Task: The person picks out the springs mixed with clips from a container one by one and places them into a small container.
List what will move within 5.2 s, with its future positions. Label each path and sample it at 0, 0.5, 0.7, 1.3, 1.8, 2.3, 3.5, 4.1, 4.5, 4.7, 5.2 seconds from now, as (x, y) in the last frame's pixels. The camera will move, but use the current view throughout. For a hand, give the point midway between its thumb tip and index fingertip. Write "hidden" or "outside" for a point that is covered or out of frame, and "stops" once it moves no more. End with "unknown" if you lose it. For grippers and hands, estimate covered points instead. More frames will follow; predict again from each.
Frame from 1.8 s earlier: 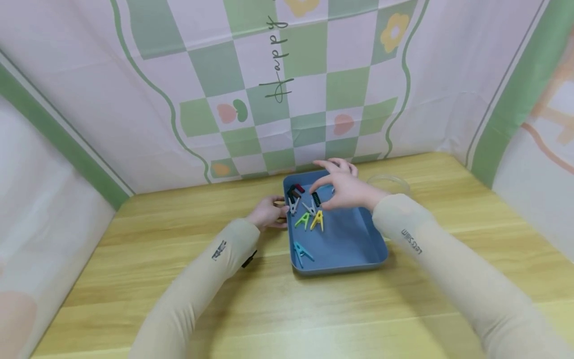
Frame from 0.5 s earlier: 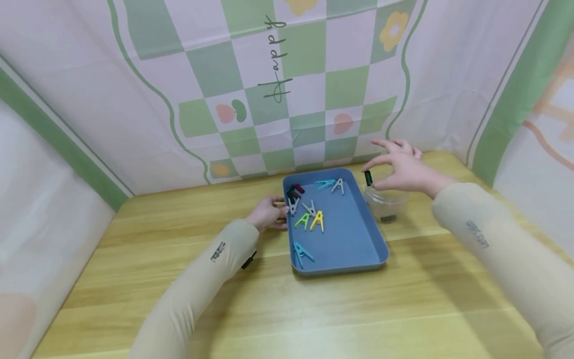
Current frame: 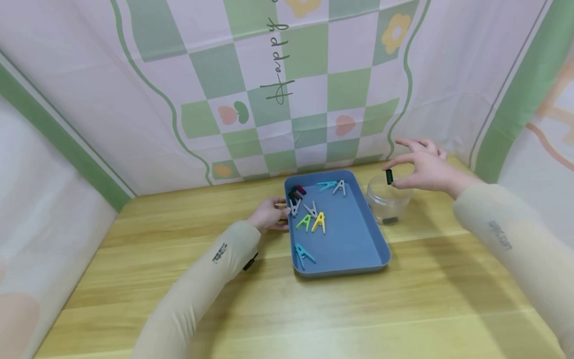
dark green spring: (389, 177) (391, 180) (390, 180) (392, 202) stops
right hand: (400, 177) (403, 180) (403, 181) (404, 180) (399, 176) (382, 172) (327, 177) (314, 182) (313, 190) stops

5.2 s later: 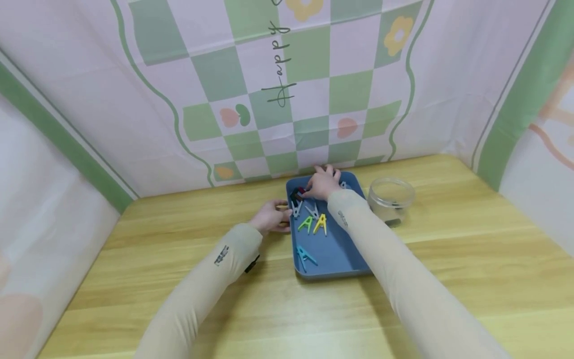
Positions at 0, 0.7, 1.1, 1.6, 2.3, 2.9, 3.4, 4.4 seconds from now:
red spring: (302, 190) (303, 190) (305, 191) (305, 189) (304, 185) (307, 180) (309, 180) (317, 165)
right hand: (317, 194) (319, 193) (320, 193) (321, 191) (320, 187) (324, 182) (326, 181) (334, 166)

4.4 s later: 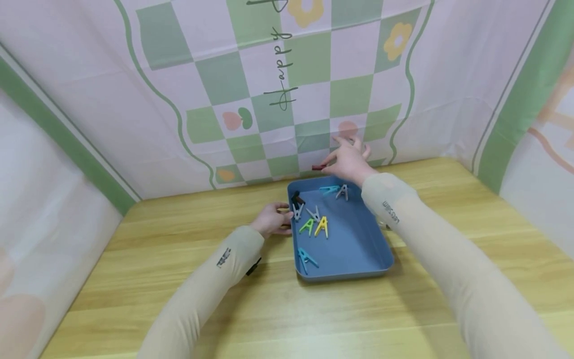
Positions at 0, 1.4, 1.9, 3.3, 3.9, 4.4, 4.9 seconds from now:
red spring: (318, 168) (341, 161) (363, 174) (397, 199) (378, 216) stops
right hand: (335, 169) (357, 163) (379, 176) (406, 191) (399, 187) (386, 182) (361, 177)

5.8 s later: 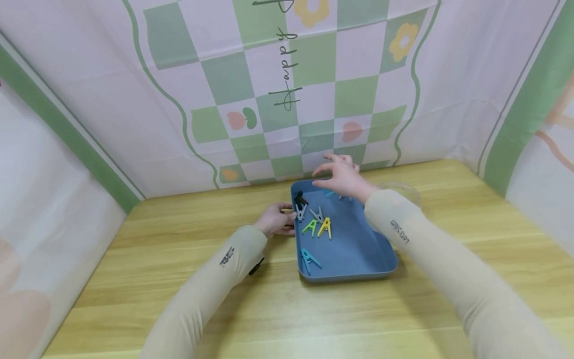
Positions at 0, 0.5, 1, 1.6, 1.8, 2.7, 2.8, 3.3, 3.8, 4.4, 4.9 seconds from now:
right hand: (326, 180) (324, 187) (324, 196) (322, 199) (320, 200) (320, 201) (321, 202) (321, 202) (321, 202) (321, 198) (321, 195)

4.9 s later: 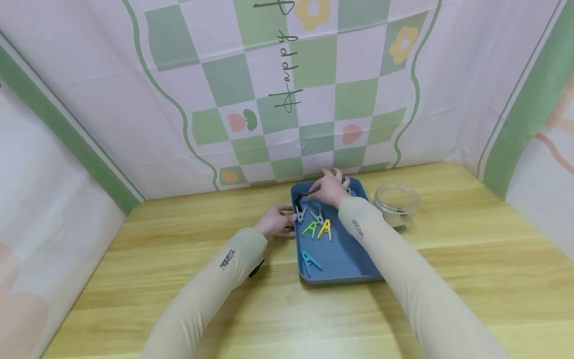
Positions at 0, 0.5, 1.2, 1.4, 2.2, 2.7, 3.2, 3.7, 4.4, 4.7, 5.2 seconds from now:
brown spring: (305, 193) (305, 194) (305, 189) (305, 190) (305, 187) (310, 185) (318, 179) (333, 170) (360, 167) (369, 167) (388, 174)
right hand: (321, 196) (322, 196) (322, 190) (323, 190) (323, 189) (327, 187) (337, 180) (351, 173) (378, 169) (388, 169) (406, 177)

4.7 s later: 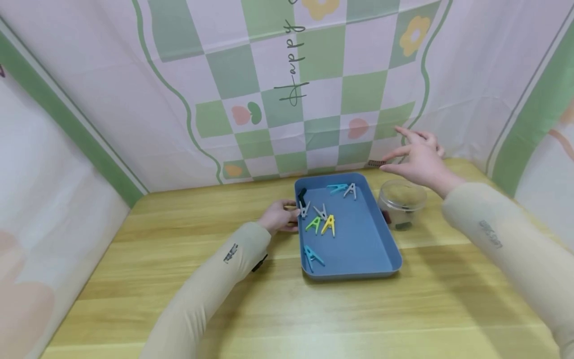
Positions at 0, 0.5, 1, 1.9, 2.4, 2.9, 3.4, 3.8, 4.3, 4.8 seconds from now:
brown spring: (376, 164) (395, 171) (398, 182) (402, 198) (397, 218) (397, 218) (397, 218) (397, 218) hidden hidden
right hand: (394, 165) (413, 173) (417, 184) (414, 192) (411, 188) (404, 182) (386, 176) (372, 172) (353, 172) (332, 181)

